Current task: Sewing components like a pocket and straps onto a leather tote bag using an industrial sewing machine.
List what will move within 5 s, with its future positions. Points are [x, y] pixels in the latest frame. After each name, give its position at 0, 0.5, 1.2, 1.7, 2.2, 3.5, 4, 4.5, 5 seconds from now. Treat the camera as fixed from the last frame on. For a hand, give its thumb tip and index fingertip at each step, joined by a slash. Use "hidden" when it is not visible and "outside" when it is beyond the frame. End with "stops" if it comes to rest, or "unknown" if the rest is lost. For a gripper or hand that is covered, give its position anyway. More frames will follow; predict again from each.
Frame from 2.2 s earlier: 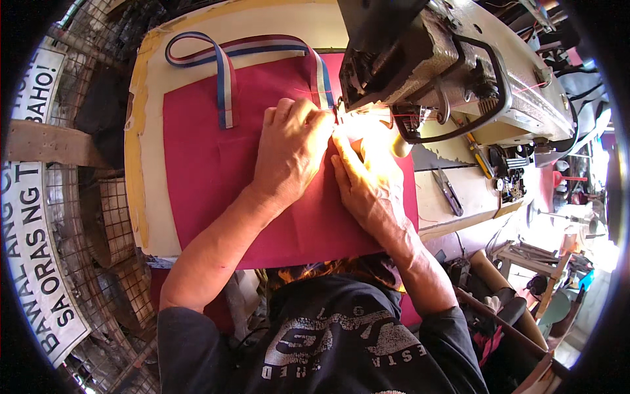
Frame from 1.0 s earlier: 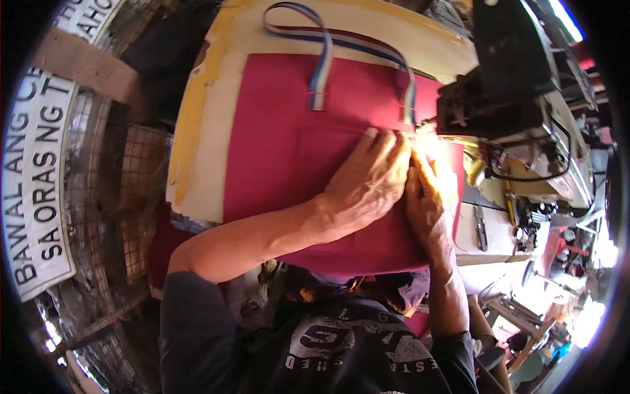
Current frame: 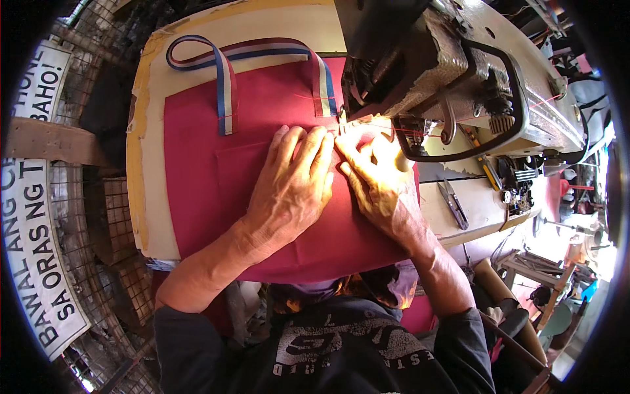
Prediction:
red tote bag panel with striped strap: [285, 170] [288, 172] [291, 190] [291, 191] [294, 176] [296, 170] [296, 173] stops
red pocket piece: [276, 199] [276, 199] [280, 218] [280, 217] [283, 200] stops
left hand: [320, 173]/[329, 138] [318, 171]/[330, 138] [327, 202]/[338, 160] [334, 207]/[337, 157] [337, 191]/[340, 139] [338, 180]/[336, 130] [335, 178]/[344, 138] stops
right hand: [350, 170]/[344, 143] [348, 167]/[340, 141] [365, 160]/[370, 141] [359, 152]/[353, 140] [367, 163]/[362, 142] [359, 162]/[355, 136] [357, 156]/[364, 144] [357, 151]/[359, 129] [358, 150]/[356, 128]

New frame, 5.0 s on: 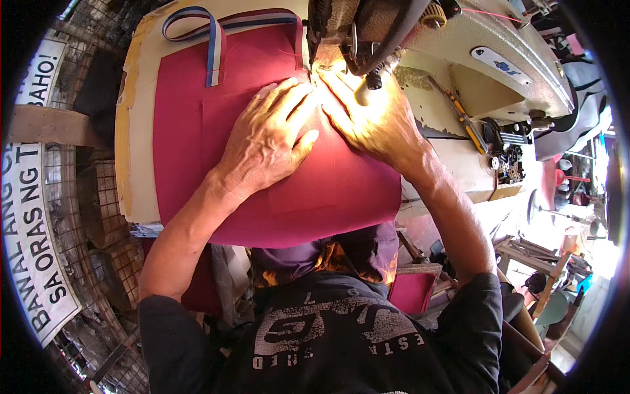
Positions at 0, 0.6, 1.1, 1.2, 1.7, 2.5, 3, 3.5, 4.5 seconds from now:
left hand: [309, 131]/[317, 92] [309, 134]/[310, 100] [304, 132]/[311, 101] [308, 132]/[311, 101] [307, 126]/[312, 96] [303, 122]/[313, 92] [303, 125]/[313, 96] [300, 122]/[311, 93] [304, 125]/[314, 95]
right hand: [331, 107]/[330, 87] [341, 117]/[324, 96] [342, 120]/[326, 101] [341, 117]/[325, 96] [358, 140]/[352, 118] [557, 143]/[563, 133] [570, 125]/[569, 117] [492, 147]/[505, 133] [490, 145]/[505, 132]

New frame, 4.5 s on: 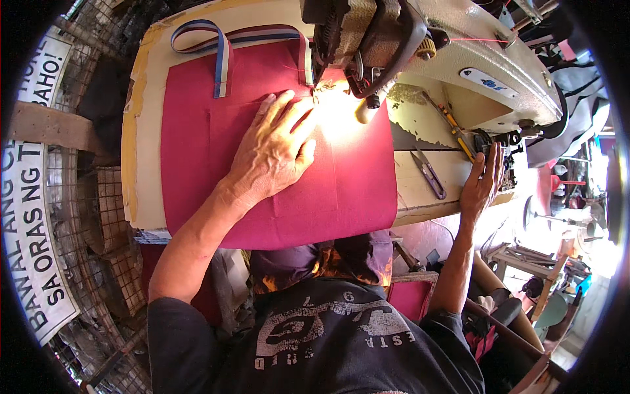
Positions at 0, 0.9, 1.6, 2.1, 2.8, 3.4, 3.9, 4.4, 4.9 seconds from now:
red tote bag panel with striped strap: [278, 143] [277, 142] [277, 143] [278, 144] [277, 144] [279, 149] [283, 157] [265, 159] [278, 156]
left hand: [307, 139]/[316, 111] [306, 143]/[317, 114] [306, 143]/[317, 111] [306, 142]/[314, 113] [305, 138]/[312, 112] [307, 138]/[315, 114] [319, 211]/[323, 187] [288, 158]/[312, 147] [314, 197]/[320, 186]
right hand: [482, 155]/[496, 142] [482, 157]/[496, 143] [485, 160]/[507, 148] [417, 190]/[418, 173] [554, 66]/[556, 54] [529, 144]/[543, 140] [358, 224]/[356, 211] [362, 219]/[357, 209] [353, 215]/[351, 204]

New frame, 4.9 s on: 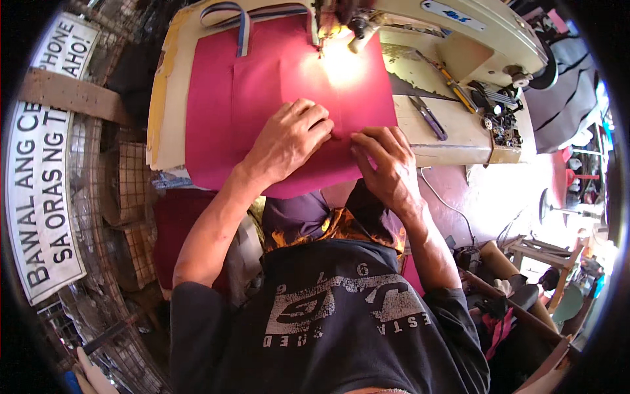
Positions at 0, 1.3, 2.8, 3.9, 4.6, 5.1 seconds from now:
red pocket piece: [282, 100] [283, 80] [277, 78] [277, 82] [280, 101] [282, 101]
left hand: [322, 137]/[327, 124] [271, 67]/[285, 53] [284, 80]/[279, 71] [314, 114]/[322, 103] [308, 83]/[324, 68] [320, 94]/[331, 74]
right hand: [359, 152]/[356, 137] [315, 68]/[309, 63] [293, 71]/[289, 69] [334, 119]/[328, 99] [337, 128]/[328, 113] [337, 131]/[333, 116]

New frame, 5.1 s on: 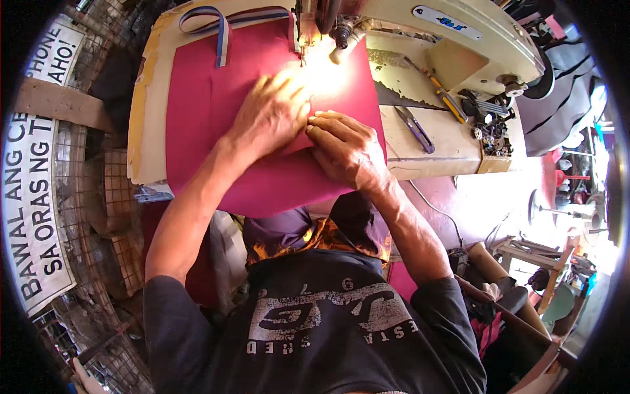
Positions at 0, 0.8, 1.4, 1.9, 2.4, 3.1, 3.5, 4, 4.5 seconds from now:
red tote bag panel with striped strap: [274, 110] [259, 118] [257, 128] [264, 117] [268, 109] [269, 95] [269, 93] [269, 89] [270, 84]
red pocket piece: [261, 113] [257, 117] [261, 124] [258, 112] [259, 113] [259, 112] [259, 108] [258, 102] [258, 90]
left hand: [302, 104]/[313, 83] [243, 162]/[249, 136] [239, 161]/[249, 150] [290, 147]/[299, 130] [298, 107]/[307, 81] [299, 115]/[309, 77] [298, 117]/[307, 83] [296, 115]/[306, 84] [296, 109]/[305, 79]
right hand: [318, 145]/[314, 129] [320, 145]/[311, 131] [327, 152]/[312, 136] [322, 157]/[317, 140] [321, 163]/[315, 145] [326, 171]/[314, 148] [330, 167]/[315, 142] unknown

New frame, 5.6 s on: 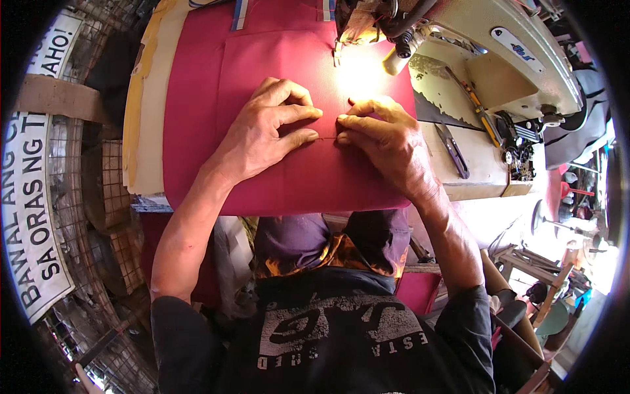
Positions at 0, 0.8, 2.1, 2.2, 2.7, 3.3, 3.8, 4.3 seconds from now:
red tote bag panel with striped strap: [287, 94] [284, 99] [292, 99] [292, 99] [292, 92] [291, 86] [290, 76] [292, 69]
red pocket piece: [279, 84] [275, 83] [281, 81] [282, 81] [280, 78] [278, 79] [279, 59] [280, 42]
left hand: [314, 140]/[319, 113] [311, 135]/[318, 119] [302, 140]/[334, 126] [304, 140]/[335, 126] [308, 139]/[330, 126] [311, 145]/[330, 130] [310, 125]/[328, 112] [310, 101]/[329, 88]
right hand: [343, 138]/[346, 122] [357, 140]/[348, 122] [384, 138]/[365, 120] [378, 144]/[357, 129] [367, 163]/[348, 131] [373, 167]/[351, 131] [376, 147]/[348, 114] [372, 118]/[348, 90]

